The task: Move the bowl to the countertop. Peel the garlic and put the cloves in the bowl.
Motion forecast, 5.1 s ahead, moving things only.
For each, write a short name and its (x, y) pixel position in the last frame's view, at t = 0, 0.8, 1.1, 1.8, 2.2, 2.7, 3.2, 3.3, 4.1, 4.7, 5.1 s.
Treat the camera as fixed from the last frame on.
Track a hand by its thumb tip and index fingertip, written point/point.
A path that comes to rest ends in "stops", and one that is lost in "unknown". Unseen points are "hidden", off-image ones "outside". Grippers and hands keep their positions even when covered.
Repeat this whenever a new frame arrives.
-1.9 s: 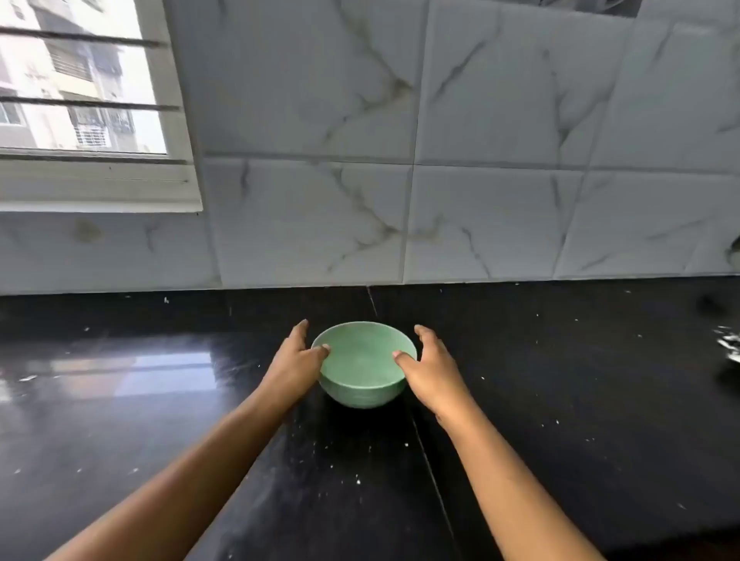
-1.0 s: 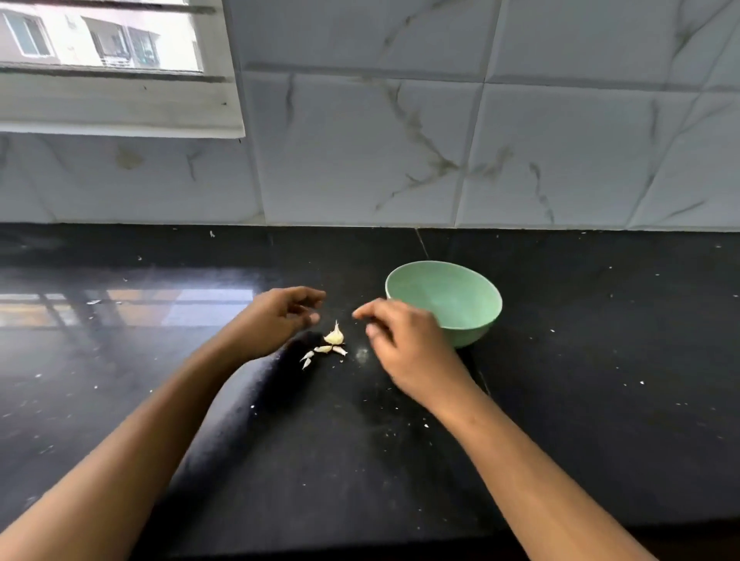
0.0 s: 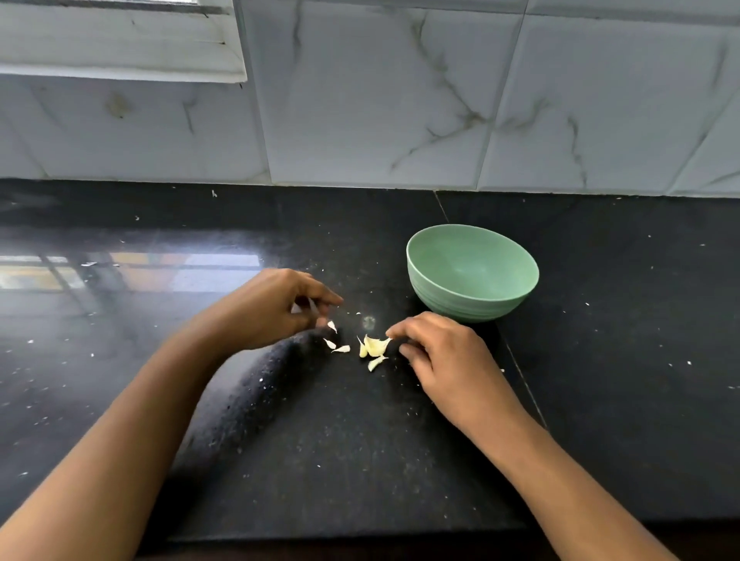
garlic piece: (376, 346) (374, 316) (376, 317) (352, 308) (371, 317) (382, 318) (387, 316) (390, 315) (393, 305) (393, 312) (407, 307)
garlic clove: hidden hidden hidden hidden hidden hidden hidden (367, 307) (373, 333) stops
left hand: (329, 319)/(350, 301) (373, 326)/(375, 316) (379, 323)/(377, 321) (356, 309)/(354, 309) (376, 319)/(373, 319) (387, 327)/(385, 320) (379, 324)/(386, 317) (375, 318)/(381, 308) (394, 311)/(393, 308) (387, 314)/(392, 318) (376, 299)/(383, 306)
right hand: (401, 344)/(387, 333) (375, 316)/(375, 316) (378, 313)/(379, 317) (387, 324)/(383, 325) (400, 304)/(385, 305) (382, 318)/(383, 317) (387, 309)/(385, 310) (389, 308)/(389, 310) (392, 307)/(395, 301) (392, 309)/(394, 307) (400, 304)/(393, 298)

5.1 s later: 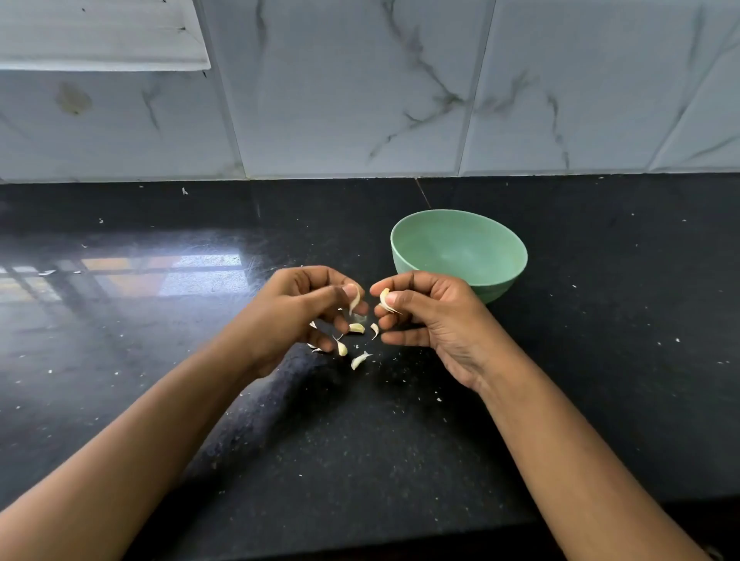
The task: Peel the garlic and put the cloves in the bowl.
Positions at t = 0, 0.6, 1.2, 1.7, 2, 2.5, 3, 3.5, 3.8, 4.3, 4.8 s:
garlic piece: (386, 300) (406, 336) (426, 332) (433, 353) (444, 346) (444, 358) (430, 366) (398, 364) stops
garlic clove: (355, 300) (393, 357) stops
left hand: (355, 293)/(362, 300) (403, 360)/(408, 328) (337, 402)/(329, 310) (344, 371)/(328, 273) (361, 387)/(355, 372) (363, 441)/(374, 411) (378, 417)/(393, 375) (401, 378)/(408, 352) (399, 374)/(399, 341) (396, 385)/(399, 374) (402, 386)/(406, 369)
right hand: (381, 297)/(373, 291) (407, 335)/(402, 335) (426, 333)/(424, 331) (427, 354)/(431, 350) (441, 345)/(435, 342) (444, 360)/(443, 356) (433, 371)/(423, 360) (401, 372)/(406, 360) (400, 370)/(394, 365) (399, 368)/(397, 381) (398, 361)/(401, 375)

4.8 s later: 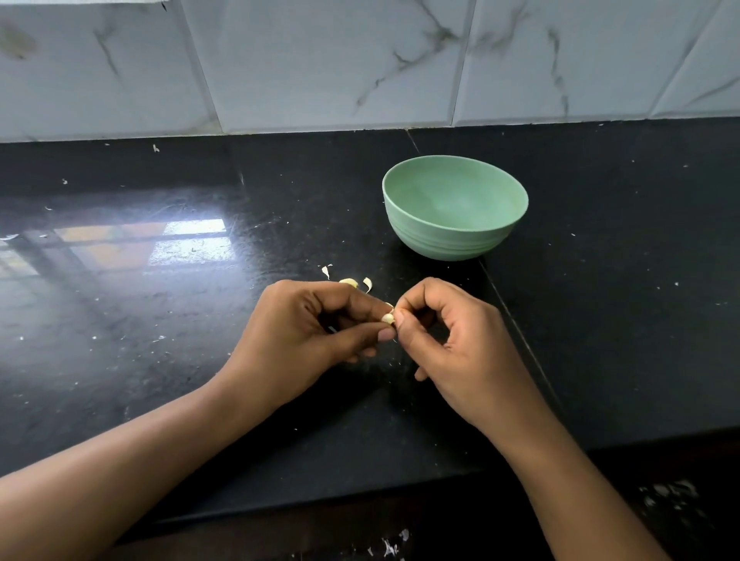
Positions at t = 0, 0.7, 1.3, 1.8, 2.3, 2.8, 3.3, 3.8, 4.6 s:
garlic piece: (388, 318) (380, 299) (396, 321) (402, 337) (402, 327) (400, 318) (399, 316) (393, 299) (396, 312)
left hand: (397, 335)/(402, 318) (381, 313)/(395, 307) (396, 329)/(400, 327) (395, 342)/(401, 332) (398, 332)/(397, 320) (393, 325)/(393, 331) (403, 324)/(394, 333) (382, 308)/(388, 319) (393, 321)/(397, 321)
right hand: (392, 311)/(396, 326) (426, 311)/(420, 307) (398, 321)/(398, 319) (402, 319)/(408, 332) (434, 317)/(421, 317) (402, 320)/(399, 300) (404, 308)/(411, 308) (402, 324)/(411, 325) (400, 301)/(394, 309)

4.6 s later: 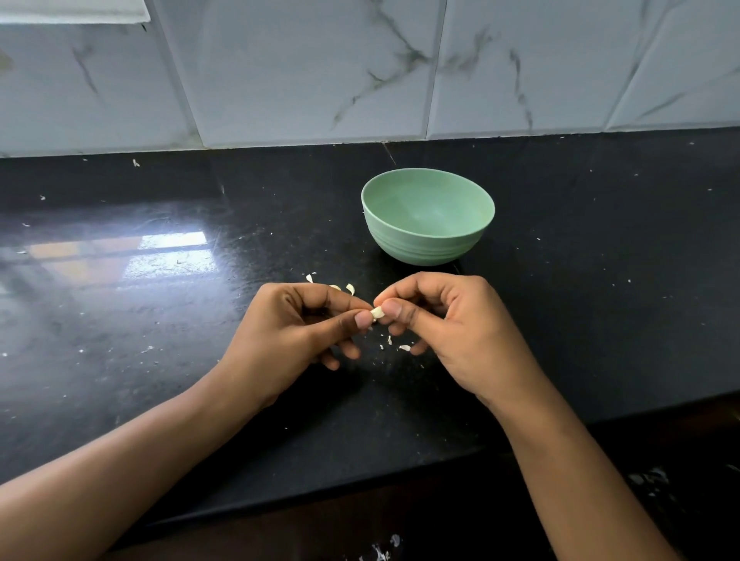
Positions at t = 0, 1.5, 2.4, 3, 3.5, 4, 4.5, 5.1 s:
left hand: (374, 320)/(379, 321) (374, 313)/(377, 322) (380, 322)/(383, 315) (377, 321)/(380, 303) (372, 318)/(378, 313) (377, 329)/(385, 326) (371, 319)/(378, 305) (375, 324)/(379, 310)
right hand: (380, 302)/(375, 310) (390, 310)/(379, 307) (382, 315)/(388, 310) (382, 309)/(386, 309) (372, 308)/(366, 288) (370, 314)/(368, 282) (380, 300)/(374, 308) (370, 307)/(376, 315)

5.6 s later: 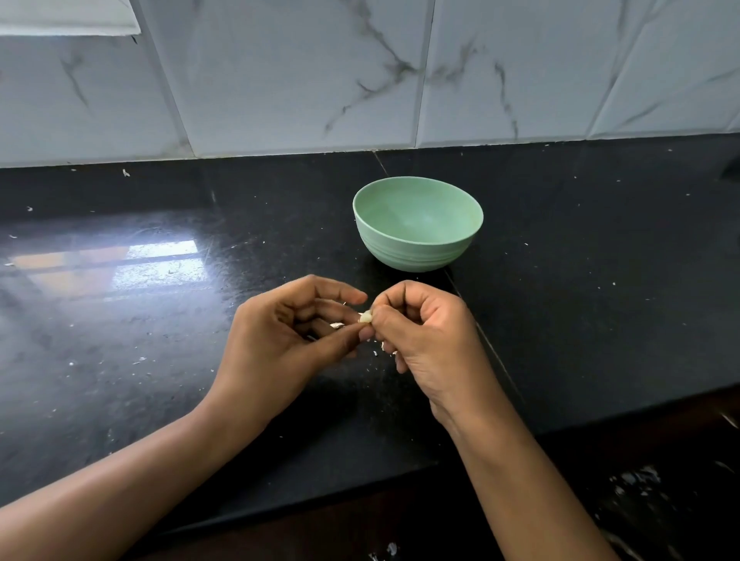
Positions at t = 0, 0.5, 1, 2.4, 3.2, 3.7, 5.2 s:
garlic piece: (365, 317) (358, 302) (354, 302) (369, 319) (368, 316) (369, 317) (390, 296)
left hand: (378, 331)/(364, 300) (359, 319)/(361, 301) (355, 312)/(360, 302) (371, 325)/(374, 322) (367, 322)/(367, 323) (369, 323)/(365, 321) (386, 332)/(363, 343)
right hand: (369, 320)/(368, 323) (373, 309)/(369, 316) (388, 308)/(383, 321) (372, 320)/(378, 326) (392, 317)/(382, 317) (403, 312)/(392, 310) (398, 297)/(390, 296)

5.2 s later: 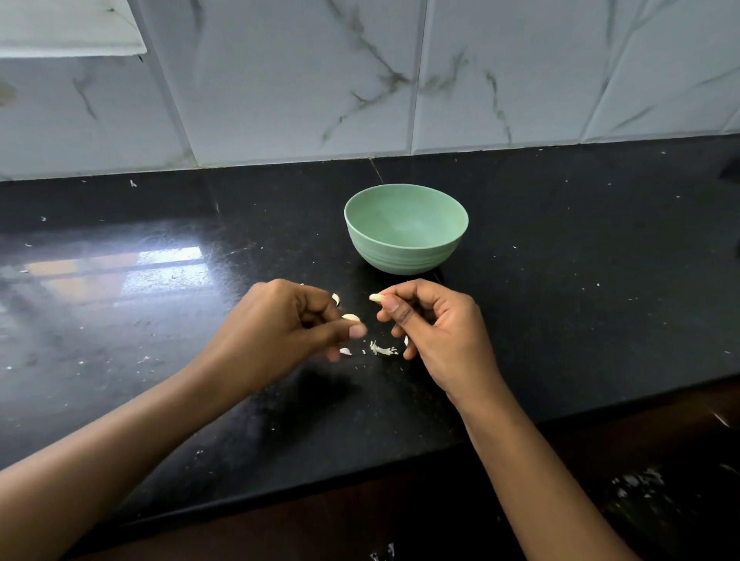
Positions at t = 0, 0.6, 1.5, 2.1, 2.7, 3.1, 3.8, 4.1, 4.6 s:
left hand: (369, 331)/(350, 341) (378, 299)/(391, 289) (371, 302)/(376, 304) (381, 303)/(386, 290) (379, 299)/(378, 300) (366, 279)/(367, 296) (381, 304)/(397, 311) (386, 304)/(392, 305) (358, 256)/(356, 298)
right hand: (383, 298)/(375, 298) (387, 298)/(379, 306) (381, 299)/(376, 305) (390, 292)/(381, 321) (371, 307)/(372, 277) (373, 308)/(371, 295) (373, 309)/(392, 312) (374, 309)/(394, 313) (391, 305)/(390, 288)

